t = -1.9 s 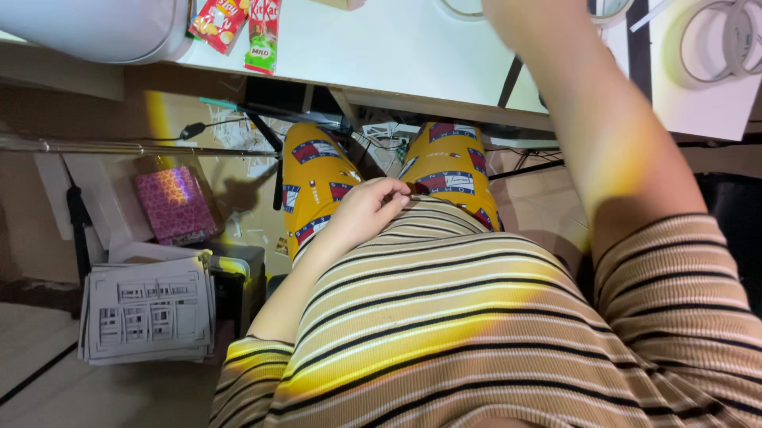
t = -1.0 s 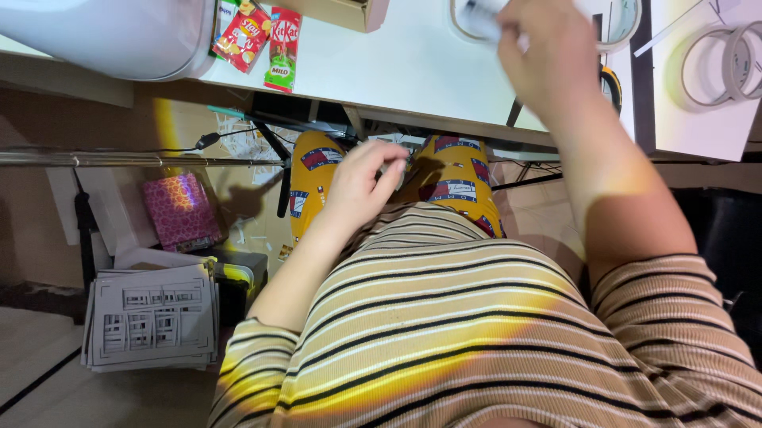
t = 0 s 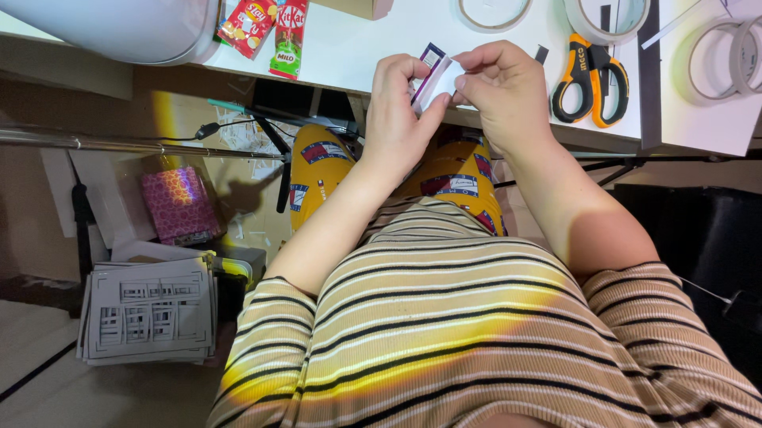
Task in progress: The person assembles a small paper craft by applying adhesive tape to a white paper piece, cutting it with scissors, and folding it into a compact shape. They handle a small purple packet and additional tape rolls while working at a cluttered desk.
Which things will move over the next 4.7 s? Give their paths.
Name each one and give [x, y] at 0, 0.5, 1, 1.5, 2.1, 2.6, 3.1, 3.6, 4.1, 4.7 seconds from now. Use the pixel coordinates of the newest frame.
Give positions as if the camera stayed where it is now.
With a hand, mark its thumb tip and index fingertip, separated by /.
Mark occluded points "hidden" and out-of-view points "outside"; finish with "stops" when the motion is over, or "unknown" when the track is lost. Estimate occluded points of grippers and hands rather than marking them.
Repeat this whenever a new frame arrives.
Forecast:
small purple and white paper packet: [436, 81] [443, 86] [441, 60] [436, 45] [436, 45] [436, 45] [438, 45] [429, 47] [438, 45] [439, 47]
thin white tape roll: [494, 6] [494, 6] [497, 3] [544, 44] [551, 54] [520, 10] [544, 32] [502, 16] [524, 25] [523, 28]
left hand: [441, 96]/[425, 75] [415, 100]/[417, 63] [431, 103]/[429, 72] [452, 121]/[453, 92] [459, 131]/[457, 119] [402, 108]/[415, 84] [401, 102]/[422, 83] [411, 109]/[433, 80] [405, 127]/[431, 84] [404, 114]/[434, 75]
right hand: [457, 82]/[464, 66] [472, 72]/[465, 56] [529, 23]/[528, 18] [530, 75]/[533, 61] [492, 95]/[493, 89] [492, 22]/[490, 24] [495, 92]/[511, 69] [449, 60]/[463, 36] [463, 57]/[473, 47] [466, 57]/[471, 46]

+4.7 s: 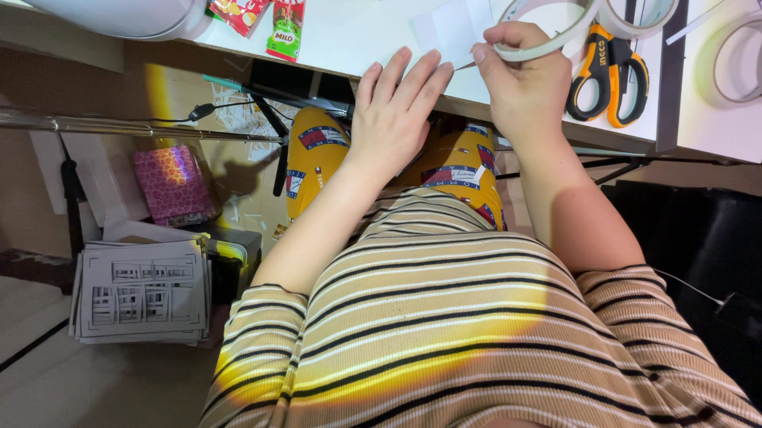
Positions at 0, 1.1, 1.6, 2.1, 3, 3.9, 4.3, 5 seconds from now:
thin white tape roll: [548, 20] [538, 18] [517, 30] [482, 32] [509, 28] [532, 26] [538, 20] [551, 35]
left hand: [412, 105]/[446, 65] [412, 105]/[442, 67] [419, 91]/[448, 65] [416, 96]/[449, 62] [419, 97]/[449, 63] [440, 102]/[468, 67] [442, 89]/[470, 66] [446, 90]/[464, 58]
right hand: [481, 48]/[487, 36] [478, 47]/[490, 37] [483, 47]/[484, 49] [504, 56]/[486, 40] [486, 46]/[484, 43] [486, 62]/[488, 41] [492, 56]/[496, 46] [500, 62]/[509, 62]

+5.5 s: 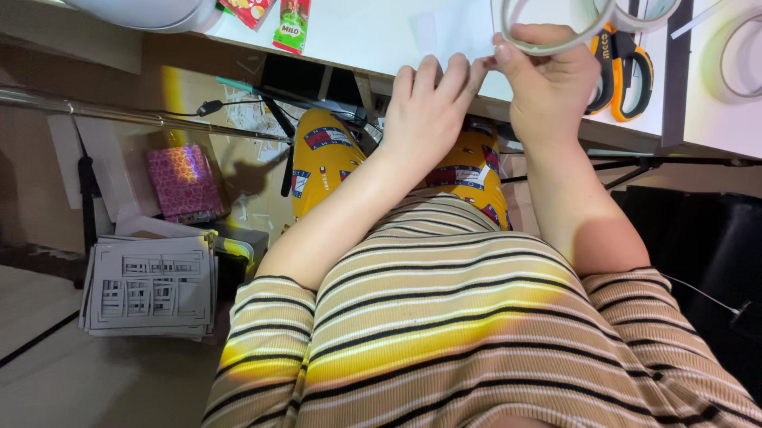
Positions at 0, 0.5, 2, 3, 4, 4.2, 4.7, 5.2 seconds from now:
small purple and white paper packet: [454, 33] [464, 57] [471, 64] [471, 63] [456, 96] [448, 96] [459, 80] [411, 120]
thin white tape roll: [557, 14] outside outside [509, 5] [508, 21] [508, 39] [621, 19] [577, 34]
left hand: [456, 87]/[475, 57] [441, 113]/[457, 66] [428, 82]/[448, 45] [431, 71]/[464, 30] [452, 63]/[461, 59] [452, 60]/[458, 80] [446, 52]/[455, 37] [436, 78]/[450, 82]
right hand: [498, 43]/[514, 33] [489, 29]/[504, 18] [487, 26]/[491, 14] [491, 20]/[493, 15] [470, 65]/[472, 50] [467, 69]/[472, 70] [526, 67]/[540, 54] [489, 93]/[519, 52]

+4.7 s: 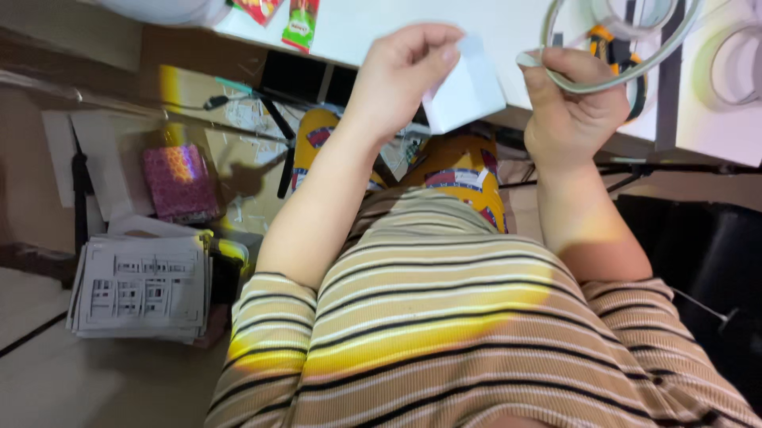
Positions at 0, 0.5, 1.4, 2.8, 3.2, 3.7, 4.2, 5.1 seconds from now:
small purple and white paper packet: [464, 86] [418, 122] [478, 80] [486, 99] [482, 117] [467, 70] [464, 91] [461, 89]
thin white tape roll: [619, 30] [578, 43] [589, 41] [545, 26] [517, 33] [513, 16] [474, 21] [472, 18]
left hand: [453, 58]/[461, 44] [443, 83]/[457, 86] [461, 122]/[455, 87] [458, 120]/[475, 89] [461, 127]/[469, 106] [437, 104]/[447, 68] [434, 107]/[446, 79] [437, 151]/[441, 118]
right hand: [529, 73]/[543, 61] [494, 97]/[523, 59] [522, 66]/[564, 29] [489, 53]/[501, 37] [471, 74]/[491, 67] [470, 44]/[485, 39] [452, 65]/[461, 55] [447, 62]/[457, 51]

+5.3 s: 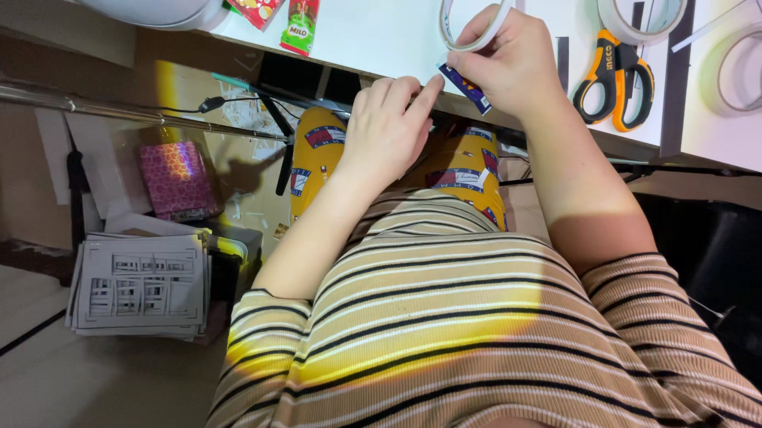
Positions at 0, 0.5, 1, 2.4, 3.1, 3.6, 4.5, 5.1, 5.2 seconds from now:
small purple and white paper packet: [466, 86] [465, 88] [465, 91] [474, 70] [473, 71] [480, 74] [425, 74] [409, 67] [406, 66]
thin white tape roll: [475, 12] [468, 18] [463, 22] [501, 7] [489, 11] [505, 6] [502, 27] [487, 34] [487, 34]
left hand: [424, 117]/[437, 78] [413, 114]/[432, 70] [414, 102]/[433, 66] [427, 93]/[437, 62] [426, 95]/[437, 63] [449, 100]/[456, 36] [429, 103]/[430, 102] [418, 100]/[402, 82] [414, 98]/[403, 84]
right hand: [453, 58]/[463, 48] [451, 60]/[459, 53] [451, 63]/[458, 56] [483, 10]/[492, 20] [481, 13]/[490, 20] [483, 16]/[491, 15] [473, 57]/[496, 30] [620, 63]/[630, 39] [608, 82]/[626, 39]

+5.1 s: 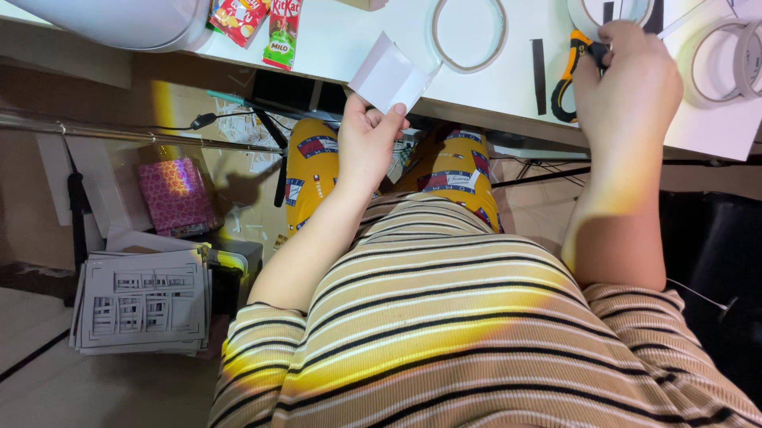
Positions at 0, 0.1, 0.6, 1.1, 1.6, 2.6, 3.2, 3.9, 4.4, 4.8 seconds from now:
small purple and white paper packet: [391, 75] [387, 74] [382, 71] [375, 66] [372, 68] [370, 71] [370, 74] [369, 60] stops
orange and black scissors: [583, 57] [579, 60] [596, 58] [502, 150] [487, 155] [484, 151] [484, 152] [477, 153] [487, 145] [496, 140]
left hand: [400, 106]/[385, 90] [397, 104]/[386, 92] [390, 104]/[378, 93] [381, 99]/[367, 87] [379, 100]/[366, 90] [380, 104]/[368, 94] [378, 105]/[368, 93] [384, 91]/[362, 99] stops
right hand: [595, 61]/[602, 37] [584, 80]/[597, 37] [602, 79]/[613, 37] [528, 187]/[500, 142] [508, 178]/[484, 150] [502, 176]/[484, 144] [511, 180]/[478, 154] [502, 169]/[467, 151] [520, 154]/[487, 159] [524, 149]/[495, 155]

